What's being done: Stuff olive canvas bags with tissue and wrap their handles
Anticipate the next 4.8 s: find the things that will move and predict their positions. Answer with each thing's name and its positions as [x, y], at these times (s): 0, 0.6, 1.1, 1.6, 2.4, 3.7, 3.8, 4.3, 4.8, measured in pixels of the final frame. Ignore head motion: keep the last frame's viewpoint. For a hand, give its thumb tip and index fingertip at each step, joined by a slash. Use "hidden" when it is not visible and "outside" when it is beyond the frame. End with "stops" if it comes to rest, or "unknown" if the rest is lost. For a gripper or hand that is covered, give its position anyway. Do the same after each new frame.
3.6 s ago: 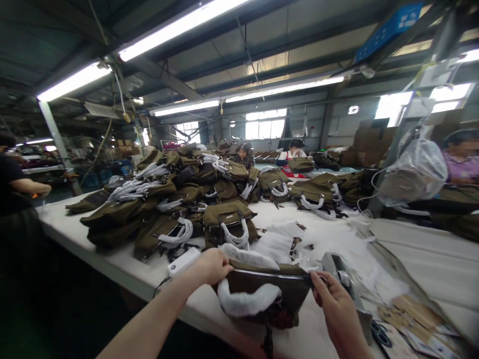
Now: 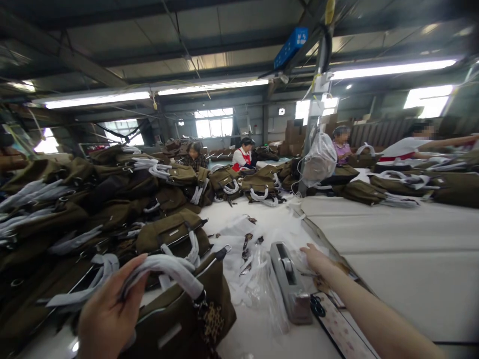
olive canvas bag with white-wrapped handles: hidden [159, 356] outside outside outside outside outside outside outside
small piece of clear tape: hidden hidden [255, 287] [190, 338] [156, 310] [157, 318] [157, 324] [160, 331] [151, 345]
right hand: [303, 256]/[302, 250] [261, 271]/[259, 273] [258, 298]/[262, 295] [194, 346]/outside [158, 315]/[162, 326] [159, 317]/[159, 321] [156, 325]/[160, 337] [164, 323]/[165, 334] [148, 331]/[160, 348]

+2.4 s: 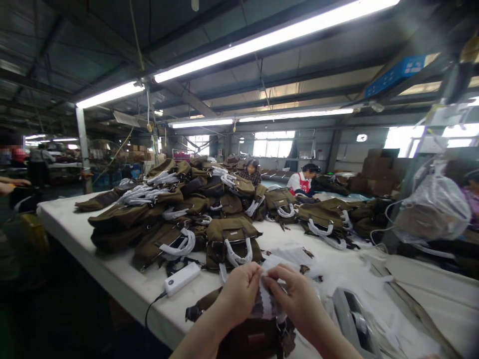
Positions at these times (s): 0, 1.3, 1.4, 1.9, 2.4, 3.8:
olive canvas bag with white-wrapped handles: [251, 329] [245, 332] [245, 334] [243, 335] [241, 338] [255, 322]
small piece of clear tape: [262, 275] [263, 281] [262, 284] [265, 291] [261, 295] hidden
left hand: [262, 269]/[261, 285] [259, 288]/[260, 300] [259, 289]/[258, 300] [259, 293]/[261, 298] [258, 300]/[258, 300] [260, 262]/[262, 256]
right hand: [267, 278]/[266, 288] [270, 279]/[262, 284] [267, 283]/[263, 295] [268, 286]/[264, 295] [262, 284]/[266, 301] [320, 322]/[317, 324]

